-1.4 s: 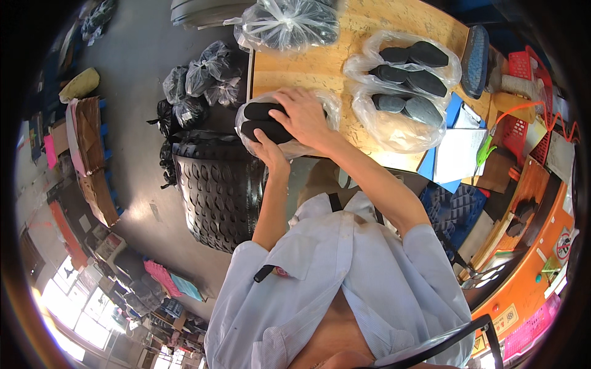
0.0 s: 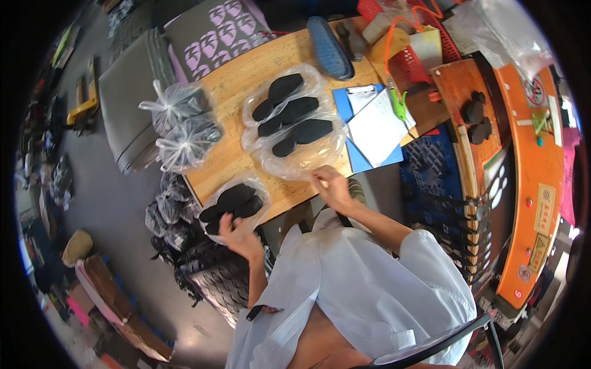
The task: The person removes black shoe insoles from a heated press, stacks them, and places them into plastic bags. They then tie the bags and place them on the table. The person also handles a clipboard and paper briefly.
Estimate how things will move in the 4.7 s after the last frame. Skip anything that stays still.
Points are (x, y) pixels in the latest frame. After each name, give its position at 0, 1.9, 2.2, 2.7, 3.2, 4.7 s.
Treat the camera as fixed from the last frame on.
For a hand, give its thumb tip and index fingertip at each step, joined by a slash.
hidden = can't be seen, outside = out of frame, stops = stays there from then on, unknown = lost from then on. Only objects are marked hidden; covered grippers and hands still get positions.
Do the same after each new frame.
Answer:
left hand: (239, 221)/(228, 218) (219, 232)/(206, 229) (206, 227)/(212, 225) (206, 230)/(212, 226) (306, 184)/(306, 166) (456, 107)/(451, 98)
right hand: (312, 181)/(312, 175) (256, 208)/(262, 196) (247, 213)/(263, 194) (243, 212)/(261, 191) (324, 173)/(320, 162) (468, 122)/(465, 124)

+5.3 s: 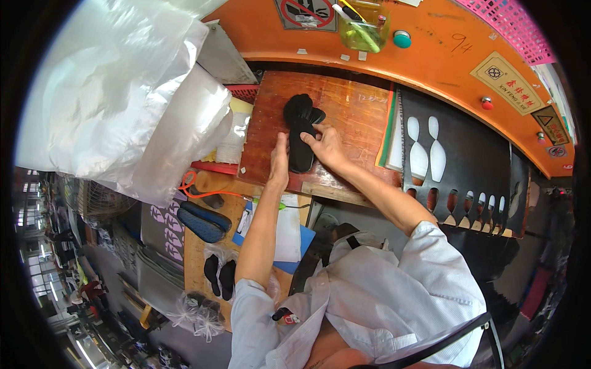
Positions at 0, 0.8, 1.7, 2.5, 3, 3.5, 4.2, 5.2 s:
stack of black insoles: (300, 134) (298, 141) (306, 148) (304, 155) (304, 151) (302, 158) (307, 156) (295, 216)
left hand: (280, 133)/(292, 133) (291, 147)/(299, 144) (307, 168)/(289, 130) (312, 162)/(296, 128) (321, 163)/(302, 130) (307, 174)/(287, 139) (313, 171)/(297, 137) (314, 225)/(287, 200)
right hand: (302, 136)/(315, 129) (294, 147)/(311, 140) (313, 165)/(310, 123) (325, 131)/(328, 120) (318, 146)/(319, 121) (317, 157)/(321, 127) (319, 163)/(316, 129) (317, 215)/(298, 181)

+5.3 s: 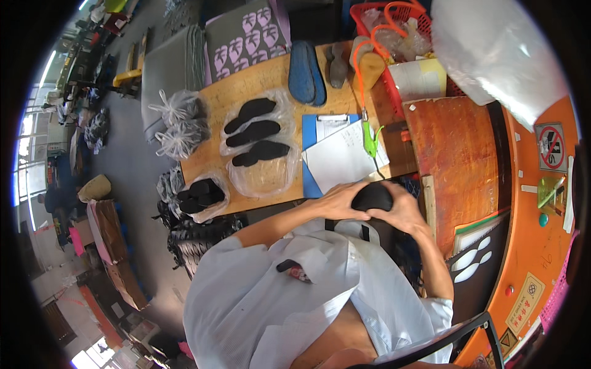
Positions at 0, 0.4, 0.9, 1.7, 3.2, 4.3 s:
stack of black insoles: (372, 198) (283, 201) (258, 203) (259, 177) (257, 171) (258, 170)
left hand: (366, 220)/(369, 183) (282, 216)/(277, 193) (260, 206)/(273, 201) (254, 181)/(267, 174) (263, 166)/(274, 173) (257, 165)/(276, 172)
right hand: (372, 214)/(385, 183) (291, 201)/(298, 183) (252, 189)/(267, 176) (274, 177)/(287, 161) (272, 153)/(276, 137) (278, 157)/(279, 135)

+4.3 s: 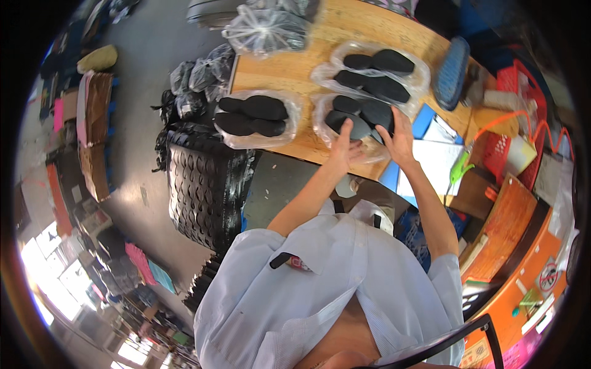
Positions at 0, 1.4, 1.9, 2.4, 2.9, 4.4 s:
single black insole: hidden (261, 145) (357, 131) (358, 129) (348, 127) (357, 126)
left hand: (349, 118)/(352, 133) (239, 142)/(244, 141) (335, 130)/(335, 134) (332, 131)/(329, 138) (341, 131)/(343, 143) (277, 119)/(261, 99)
right hand: (379, 126)/(394, 106) (285, 163)/(293, 149) (382, 152)/(391, 139) (384, 144)/(395, 135) (352, 113)/(353, 102) (380, 116)/(390, 106)

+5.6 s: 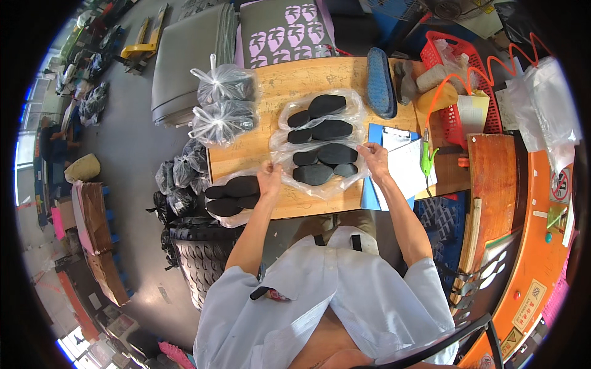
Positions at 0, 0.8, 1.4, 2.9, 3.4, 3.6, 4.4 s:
left hand: (280, 164)/(279, 169) (261, 169)/(269, 175) (317, 147)/(320, 150) (302, 189)/(301, 190) (295, 196)/(294, 202) (294, 200)/(290, 206) (326, 170)/(330, 158)
right hand: (358, 147)/(361, 147) (361, 163)/(354, 169) (335, 135)/(329, 146) (341, 129)/(343, 135) (342, 126)/(342, 127) (343, 125)/(343, 129) (331, 166)/(332, 166)

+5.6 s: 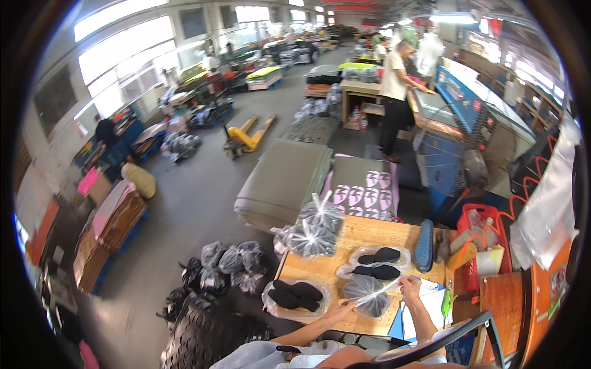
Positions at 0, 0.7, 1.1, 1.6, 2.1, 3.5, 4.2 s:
clear plastic bag of insoles: (368, 295) (366, 296) (366, 297) (367, 295) (369, 295) (379, 285) (369, 223)
left hand: (355, 304)/(355, 308) (377, 294)/(380, 288) (362, 293)/(364, 295) (347, 298)/(348, 304) (375, 301)/(373, 292) (390, 284)/(389, 276) (309, 324)/(310, 322)
right hand: (401, 279)/(400, 282) (381, 293)/(379, 293) (384, 288)/(383, 292) (391, 278)/(392, 280) (377, 296)/(378, 289) (390, 285)/(388, 283) (380, 220)/(379, 219)

